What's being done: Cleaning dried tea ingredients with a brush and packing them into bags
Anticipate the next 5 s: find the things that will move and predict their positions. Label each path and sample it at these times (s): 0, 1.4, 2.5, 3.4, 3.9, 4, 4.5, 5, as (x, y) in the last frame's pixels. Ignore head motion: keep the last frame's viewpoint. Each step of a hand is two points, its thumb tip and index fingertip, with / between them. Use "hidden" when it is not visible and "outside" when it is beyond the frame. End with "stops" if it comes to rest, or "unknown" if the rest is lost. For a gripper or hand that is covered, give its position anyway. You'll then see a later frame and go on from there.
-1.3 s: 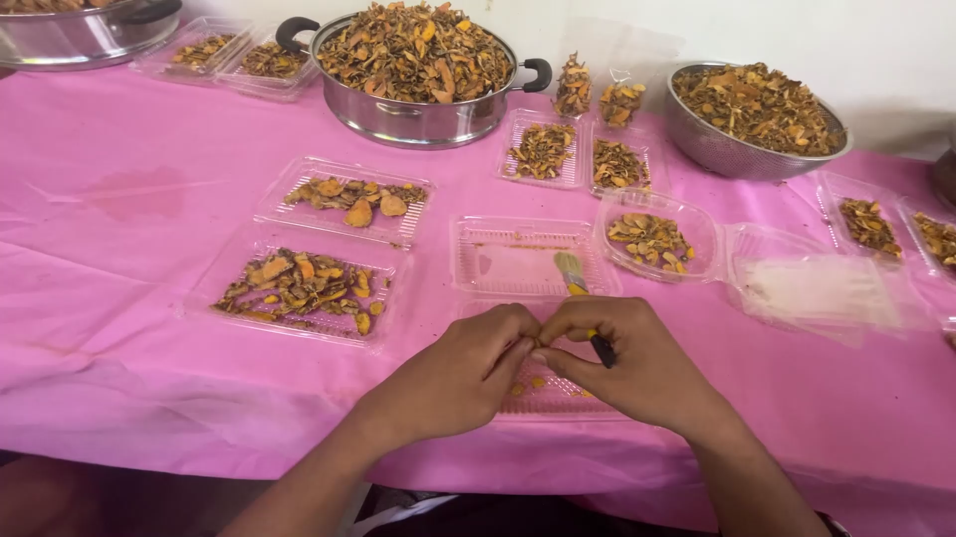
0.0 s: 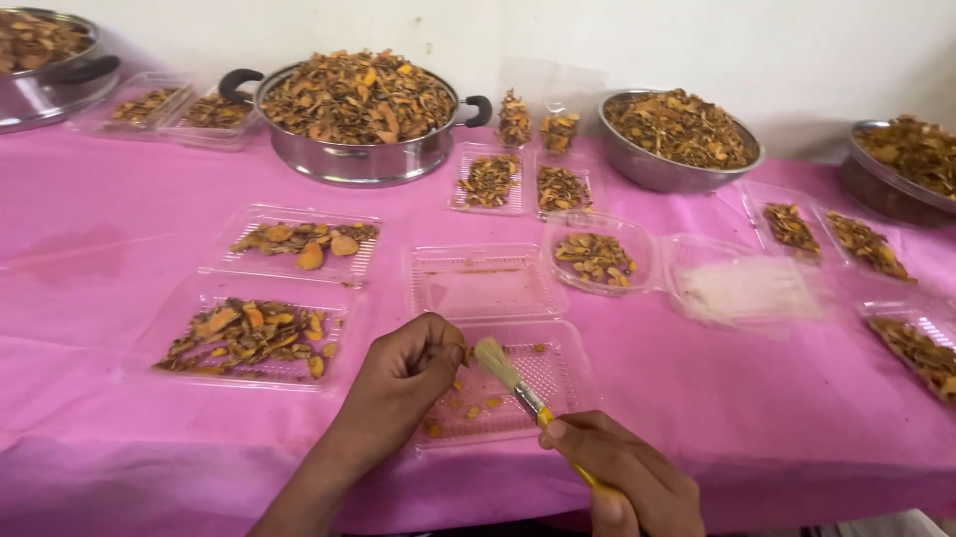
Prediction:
yellow-handled brush: (550, 422) (549, 368) (624, 417) (644, 217) (512, 303) (509, 309) (508, 319) (526, 337)
small dried orange slice: (468, 354) (517, 392) (489, 369) hidden hidden hidden hidden hidden
left hand: (455, 351)/(453, 368) (513, 402)/(512, 408) (484, 396)/(472, 405) (442, 373)/(450, 366) (443, 369)/(450, 374) (443, 376)/(443, 382) (441, 376)/(445, 380) (482, 373)/(493, 380)
right hand: (611, 487)/(553, 435) (529, 390)/(527, 378) (670, 447)/(626, 402) (612, 234)/(617, 230) (497, 355)/(496, 356) (504, 373)/(496, 357) (505, 368)/(497, 369) (500, 362)/(498, 353)

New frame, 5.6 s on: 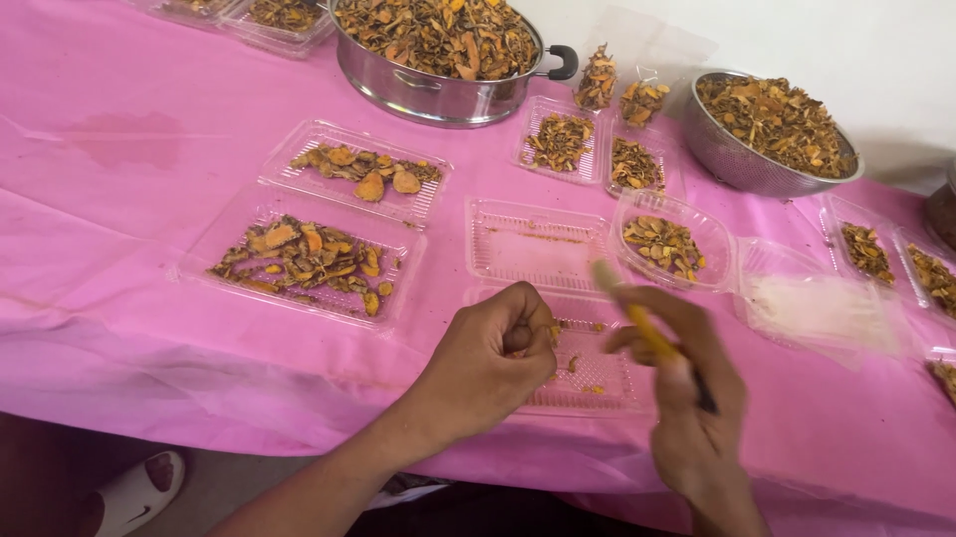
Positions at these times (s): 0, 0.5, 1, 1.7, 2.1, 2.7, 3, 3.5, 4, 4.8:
yellow-handled brush: (651, 334) (656, 422) (611, 350) (640, 371) (664, 446) (627, 309) (733, 212) (581, 297) (575, 306) (610, 398)
small dried orange slice: (554, 331) (550, 329) (569, 362) (567, 350) (559, 343) (561, 332) hidden hidden hidden hidden
left hand: (545, 353)/(537, 352) (543, 343)/(533, 346) (561, 360)/(553, 378) (555, 380)/(540, 377) (551, 358)/(527, 365) (554, 334)/(545, 345) (498, 323)/(505, 323) (482, 322)/(499, 327) (512, 336)/(519, 343) (512, 328)/(486, 343)
right hand: (671, 360)/(629, 300) (729, 480)/(674, 435) (582, 374)/(586, 358) (615, 368)/(615, 354) (702, 492)/(659, 434) (597, 327)/(591, 327) (689, 220)/(706, 232) (538, 355)/(525, 337) (530, 336)/(519, 336) (654, 459)/(605, 376)

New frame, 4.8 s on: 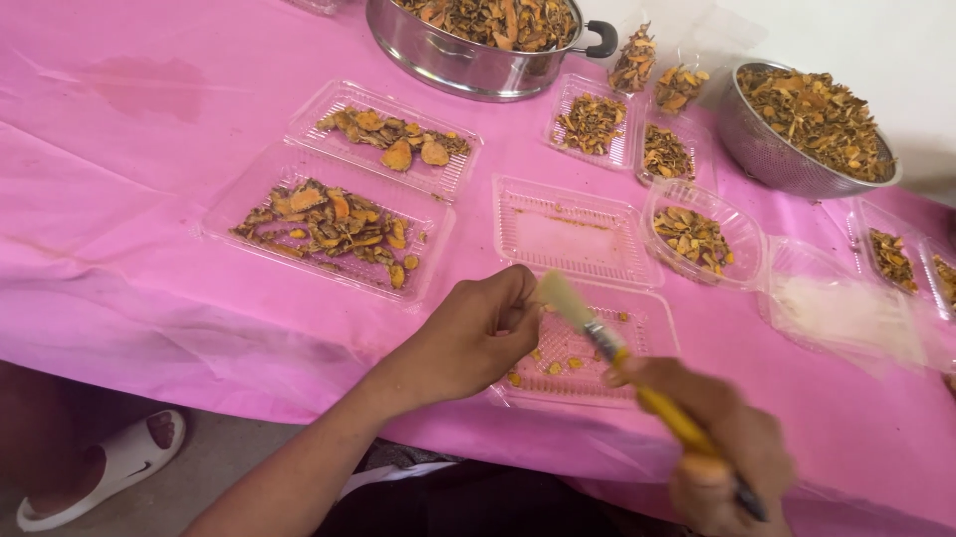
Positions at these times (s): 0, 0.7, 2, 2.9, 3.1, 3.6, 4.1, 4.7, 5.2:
yellow-handled brush: (651, 394) (663, 404) (646, 410) (626, 344) (616, 330) (797, 237) (635, 274) (648, 270) (653, 283)
small dried orange slice: (541, 306) (545, 302) (538, 307) (556, 339) (547, 335) hidden hidden hidden hidden
left hand: (542, 313)/(516, 328) (531, 321)/(524, 326) (534, 320)/(515, 331) (549, 337)/(526, 355) (543, 333)/(529, 353) (517, 326)/(537, 297) (515, 327)/(534, 303) (531, 322)/(531, 314) (544, 323)/(542, 321)
right hand: (702, 460)/(643, 370) (698, 420)/(654, 383) (661, 436)/(621, 393) (574, 381)/(562, 355) (577, 364)/(551, 347) (737, 249)/(732, 238) (602, 324)/(575, 320) (609, 316)/(590, 306) (609, 325)/(597, 321)

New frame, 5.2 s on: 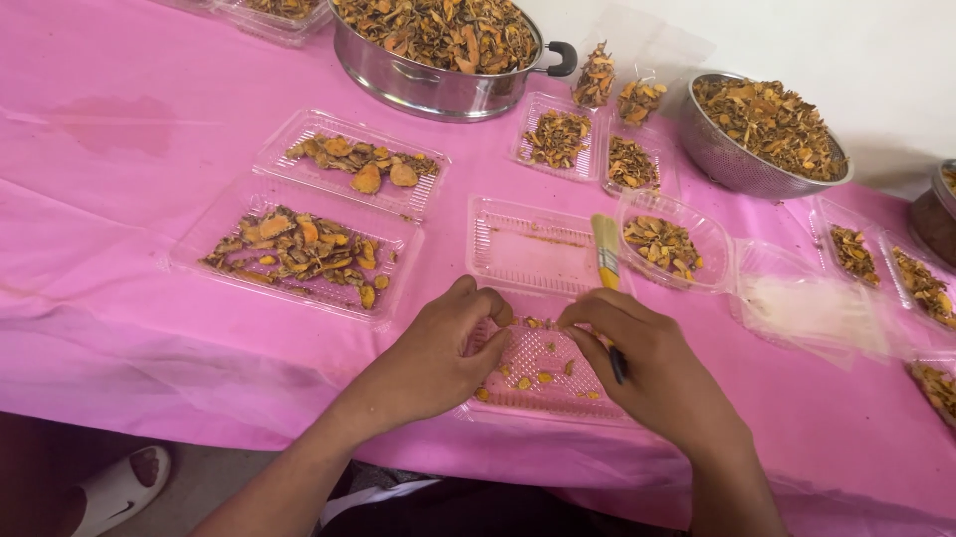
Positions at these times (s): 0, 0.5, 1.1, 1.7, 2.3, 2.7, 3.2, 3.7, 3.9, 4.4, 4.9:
yellow-handled brush: (611, 289) (595, 338) (588, 339) (621, 420) (603, 445) (616, 430) (629, 437) (560, 329) (710, 235) (702, 216) (574, 271)
small dried orange slice: hidden (529, 348) (522, 350) (509, 320) (506, 337) (510, 324) (510, 342) (524, 329) hidden hidden hidden
left hand: (513, 334)/(512, 333) (520, 354)/(532, 348) (508, 352)/(512, 365) (490, 348)/(490, 345) (488, 351)/(486, 353) (494, 357)/(491, 359) (494, 355)/(490, 358) (497, 356)/(498, 359) (499, 336)/(507, 334) (501, 337)/(508, 317) (497, 337)/(507, 322)
right hand: (572, 333)/(562, 330) (546, 363)/(532, 351) (535, 361)/(525, 348) (698, 504)/(627, 397) (650, 479)/(588, 443) (669, 447)/(608, 414) (698, 452)/(619, 426) (532, 353)/(525, 344) (677, 237)/(677, 234) (668, 241)/(660, 249) (548, 332)/(547, 332)

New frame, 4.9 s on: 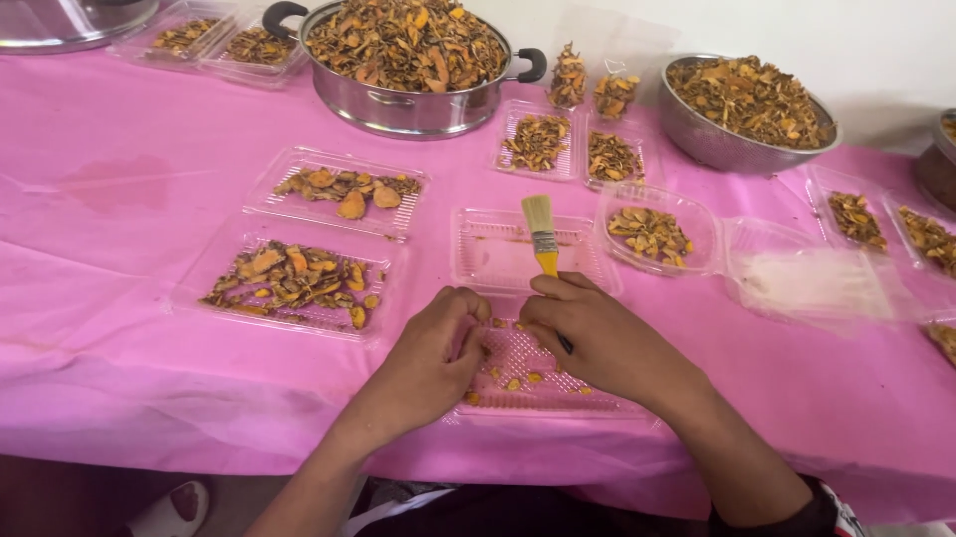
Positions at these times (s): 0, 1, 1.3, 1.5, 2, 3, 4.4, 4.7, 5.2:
yellow-handled brush: (550, 272) (571, 301) (566, 389) (579, 375) (546, 311) (549, 322) (669, 178) (705, 179) (596, 290)
left hand: (480, 343)/(488, 327) (485, 334)/(487, 346) (480, 326)/(480, 341) (477, 326)/(476, 345) (486, 332)/(484, 347) (477, 358)/(480, 359) (468, 342)/(485, 345) stops
right hand: (531, 333)/(530, 334) (575, 302)/(546, 277) (592, 406)/(560, 378) (615, 393)/(578, 365) (536, 350)/(517, 331) (543, 336)/(527, 313) (630, 237)/(635, 227) (679, 195)/(662, 192) (581, 364)/(560, 377)

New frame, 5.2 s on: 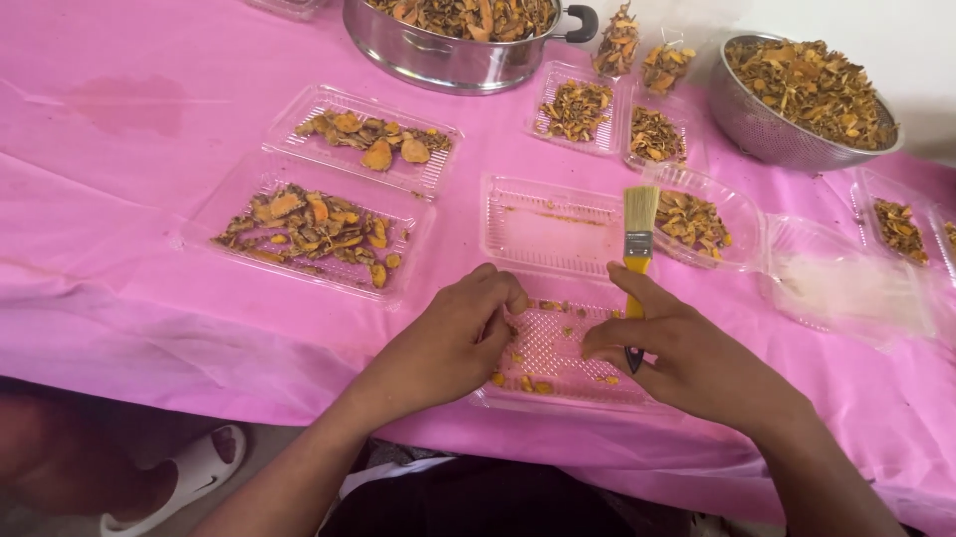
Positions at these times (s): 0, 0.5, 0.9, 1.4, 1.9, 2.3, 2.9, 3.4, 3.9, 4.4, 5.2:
yellow-handled brush: (636, 277) (796, 163) (615, 235) (598, 250) (779, 140) (706, 217) (672, 242) (769, 191) (646, 290) (639, 307) (755, 186)
right hand: (611, 353)/(586, 364) (723, 185)/(727, 183) (621, 312)/(554, 303) (617, 322)/(556, 305) (705, 192)/(702, 176) (685, 305)/(632, 279) (635, 304)/(623, 309) (704, 239)/(694, 218) (658, 375)/(597, 374) (664, 384)/(618, 384) (679, 226)/(686, 231)

